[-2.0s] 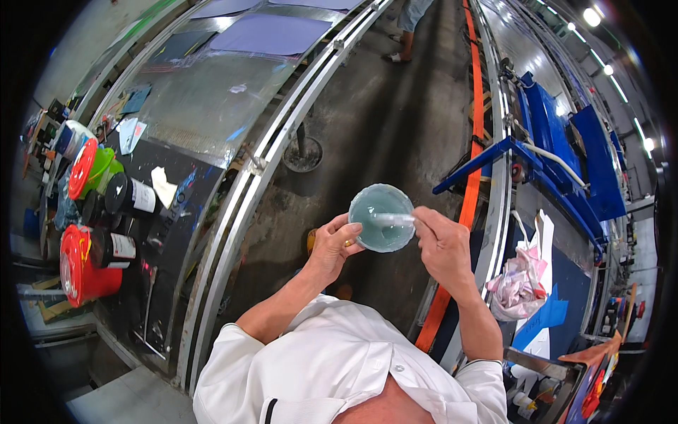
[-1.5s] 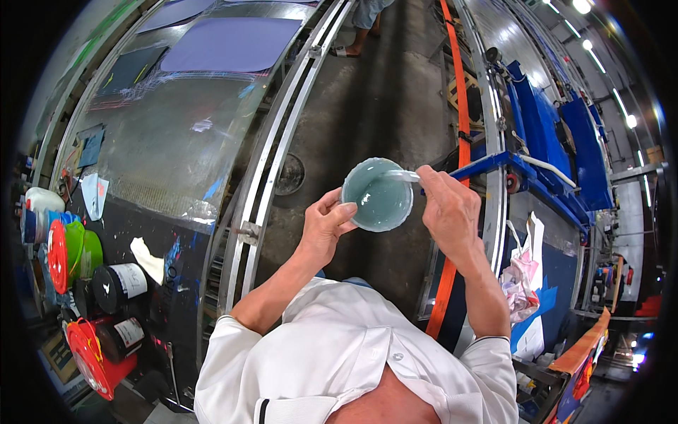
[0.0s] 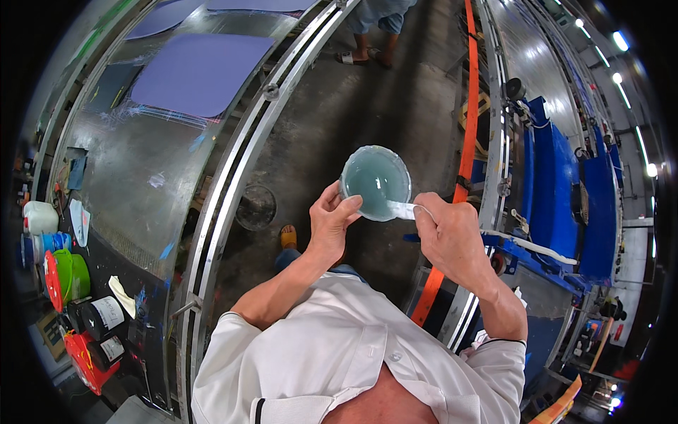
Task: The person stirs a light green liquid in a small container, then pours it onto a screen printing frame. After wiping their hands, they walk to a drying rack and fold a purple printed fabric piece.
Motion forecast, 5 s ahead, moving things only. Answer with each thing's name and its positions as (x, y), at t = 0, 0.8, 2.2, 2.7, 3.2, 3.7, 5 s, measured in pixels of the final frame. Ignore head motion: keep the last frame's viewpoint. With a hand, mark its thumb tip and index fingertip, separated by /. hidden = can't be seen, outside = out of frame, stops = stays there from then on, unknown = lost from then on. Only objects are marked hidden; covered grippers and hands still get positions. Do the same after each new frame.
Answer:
white flat stirring stick: (405, 211) (381, 153) (405, 172) (404, 188) (361, 166) (372, 160) (392, 195)
left hand: (357, 198)/(351, 179) (338, 185)/(344, 173) (340, 184)/(346, 173) (340, 186)/(345, 173) (345, 188)/(353, 178) (336, 188)/(347, 179) (338, 185)/(343, 175)
right hand: (424, 211)/(425, 212) (411, 166)/(401, 156) (434, 171)/(420, 164) (431, 178)/(425, 179) (394, 172)/(379, 164) (409, 174)/(391, 164) (414, 189)/(405, 183)

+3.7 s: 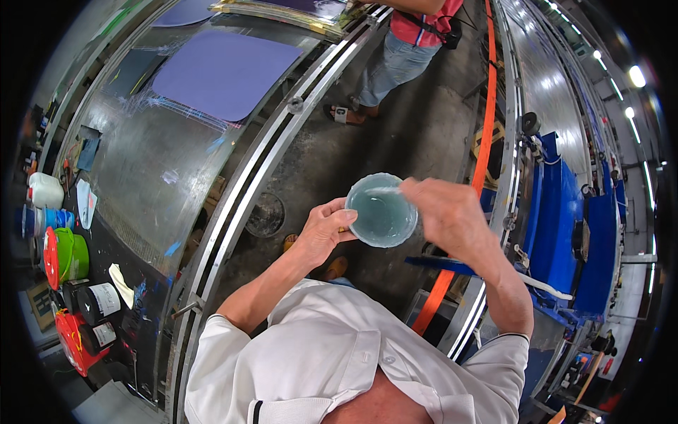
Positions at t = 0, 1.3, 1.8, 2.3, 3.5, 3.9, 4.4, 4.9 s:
white flat stirring stick: (390, 191) (404, 225) (400, 198) (416, 205) (399, 200) (403, 192) (410, 217) (404, 203)
right hand: (424, 207)/(408, 197) (426, 220)/(418, 214) (427, 203)/(426, 200) (435, 209)/(430, 204) (428, 205)/(425, 201) (433, 204)/(427, 195) (428, 215)/(426, 212) (432, 213)/(427, 206)

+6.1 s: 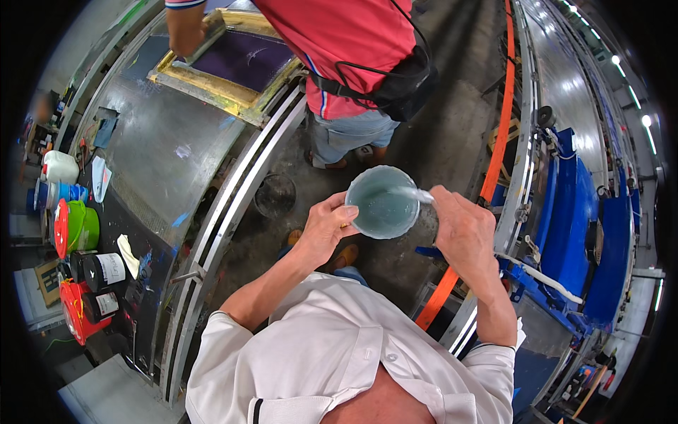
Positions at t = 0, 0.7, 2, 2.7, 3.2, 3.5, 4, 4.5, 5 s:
small clear plastic container: (382, 202) (317, 203) (327, 199) (324, 196) (295, 163) (274, 155) (295, 162) (299, 169) (298, 170)
white flat stirring stick: (415, 194) (312, 201) (349, 188) (338, 223) (309, 187) (319, 191) (342, 176) (357, 201) (384, 209)
left hand: (354, 208)/(361, 195) (283, 208)/(303, 195) (293, 206)/(312, 193) (293, 205)/(308, 192) (256, 173)/(276, 164) (238, 164)/(256, 156) (261, 173)/(278, 164) (270, 185)/(283, 176) (268, 183)/(283, 174)
right hand: (439, 209)/(434, 200) (351, 224)/(329, 204) (381, 201)/(374, 196) (362, 220)/(355, 217) (360, 221)/(340, 209) (363, 231)/(349, 224) (392, 208)/(388, 194) (399, 211)/(392, 205) (426, 219)/(419, 213)

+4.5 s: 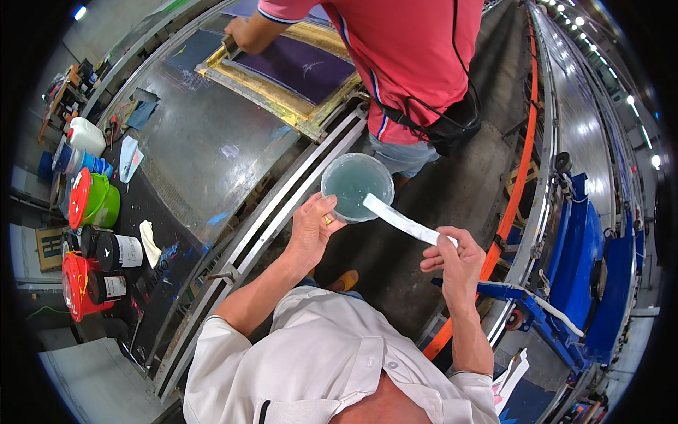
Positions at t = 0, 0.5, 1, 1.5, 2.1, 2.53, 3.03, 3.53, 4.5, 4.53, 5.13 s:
small clear plastic container: (357, 188) (355, 189) (318, 175) (235, 102) (251, 51) (264, 49) (273, 43) (270, 39) (276, 40) (277, 40) (272, 47)
white flat stirring stick: (407, 224) (427, 233) (425, 268) (416, 270) (417, 273) (415, 270) (419, 262) (455, 205) (304, 31) (304, 31) (316, 44)
left hand: (331, 198)/(338, 192) (327, 196)/(337, 191) (286, 184)/(301, 175) (211, 108)/(220, 110) (237, 50)/(236, 57) (253, 45)/(253, 51) (267, 39)/(263, 42) (259, 34)/(257, 40) (262, 33)/(268, 41) (262, 33)/(267, 41) (255, 41)/(262, 50)
right hand: (444, 236)/(436, 230) (463, 245)/(456, 240) (441, 282)/(437, 280) (429, 285)/(427, 284) (428, 289)/(427, 288) (427, 286)/(426, 285) (433, 277)/(432, 277) (476, 222)/(472, 223) (315, 21)/(314, 21) (315, 21)/(314, 22) (337, 41)/(334, 43)

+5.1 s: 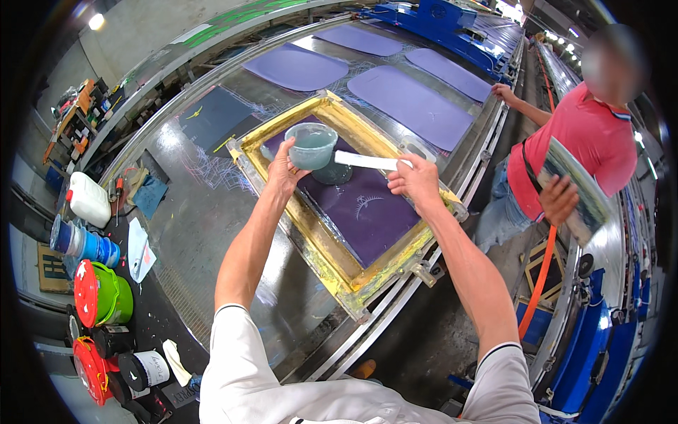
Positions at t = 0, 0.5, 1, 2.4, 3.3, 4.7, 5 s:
small clear plastic container: (311, 146) (303, 152) (355, 264) outside hidden hidden hidden
white flat stirring stick: (371, 162) (388, 165) (437, 307) hidden hidden hidden hidden
left hand: (291, 139)/(297, 144) (273, 153)/(300, 158) (319, 262)/(338, 251) outside unknown
right hand: (398, 164)/(393, 162) (424, 178)/(416, 178) (477, 328)/(467, 318) unknown

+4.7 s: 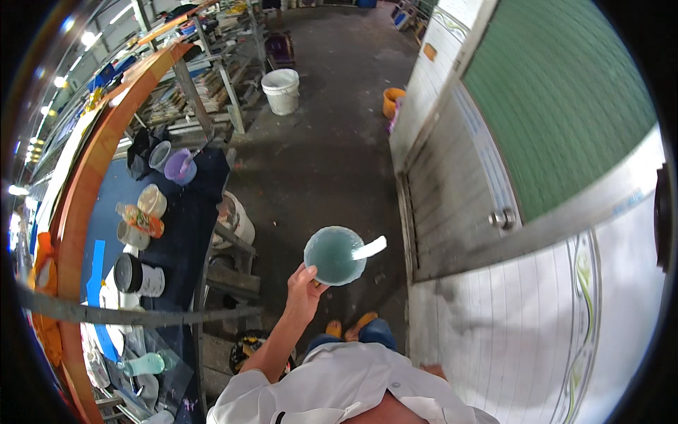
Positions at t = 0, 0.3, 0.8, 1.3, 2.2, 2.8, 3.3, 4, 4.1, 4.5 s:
small clear plastic container: (335, 255) (313, 173) (302, 102) (318, 53) (322, 17) (311, 10) (298, 4) (272, 8) (269, 9) (252, 8)
white flat stirring stick: (369, 249) (336, 158) (316, 91) (330, 48) (330, 14) (316, 7) (303, 2) (273, 7) (269, 8) (254, 6)
left hand: (312, 268)/(320, 256) (296, 181)/(301, 180) (291, 105)/(294, 108) (309, 53)/(312, 57) (316, 16)/(317, 20) (308, 10)/(309, 12) (295, 5)/(295, 7) (272, 7)/(270, 10) (268, 8)/(267, 11) (251, 7)/(250, 10)
right hand: (417, 374)/(422, 371) (410, 306)/(415, 308) (405, 163)/(405, 168) (397, 154)/(401, 158) (386, 80)/(388, 83) (360, 35)/(361, 37) (350, 38)/(351, 40) (306, 17)/(307, 18) (302, 18)/(303, 20) (297, 23)/(300, 24)

